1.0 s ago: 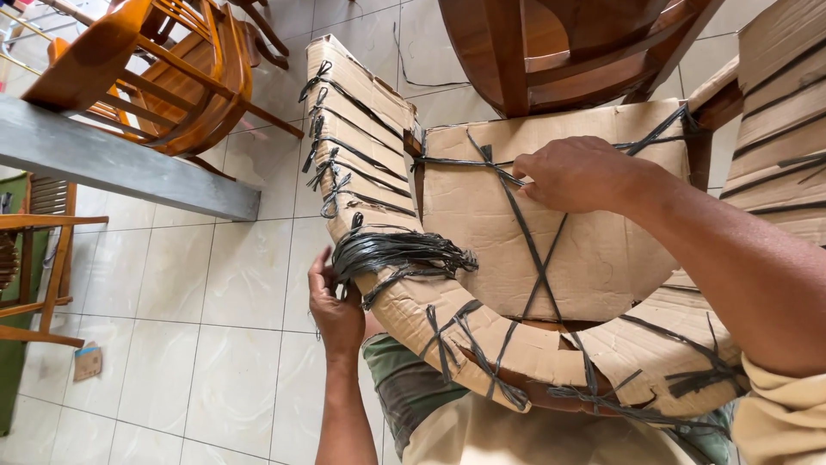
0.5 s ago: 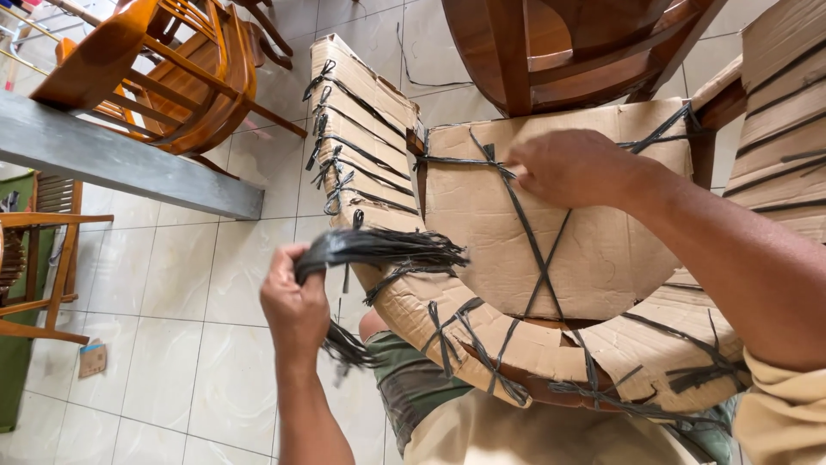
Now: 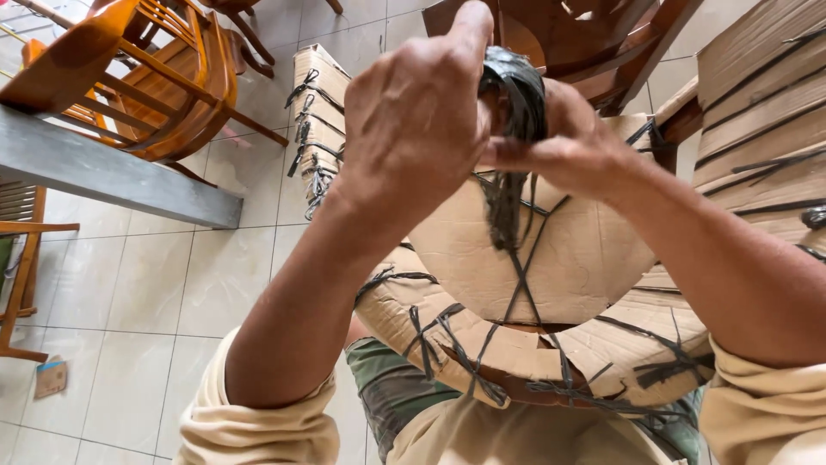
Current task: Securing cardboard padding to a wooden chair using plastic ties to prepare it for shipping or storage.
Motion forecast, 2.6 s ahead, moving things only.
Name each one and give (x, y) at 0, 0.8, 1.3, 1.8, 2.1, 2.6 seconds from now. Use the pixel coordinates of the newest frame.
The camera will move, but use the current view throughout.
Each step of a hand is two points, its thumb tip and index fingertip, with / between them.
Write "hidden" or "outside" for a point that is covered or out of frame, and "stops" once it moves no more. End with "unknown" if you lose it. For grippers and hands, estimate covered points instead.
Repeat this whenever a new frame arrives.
bundle of black plastic ties: (514, 97) (540, 106) (517, 140) stops
left hand: (472, 65)/(471, 37) (494, 107)/(536, 136) (500, 107)/(527, 114) (503, 110)/(530, 115) (499, 110)/(527, 114) (499, 111)/(524, 108)
right hand: (488, 164)/(474, 117) (530, 133)/(532, 113) (536, 158)/(549, 163) (543, 139)/(559, 156) (544, 135)/(546, 150) (557, 131)/(562, 147)

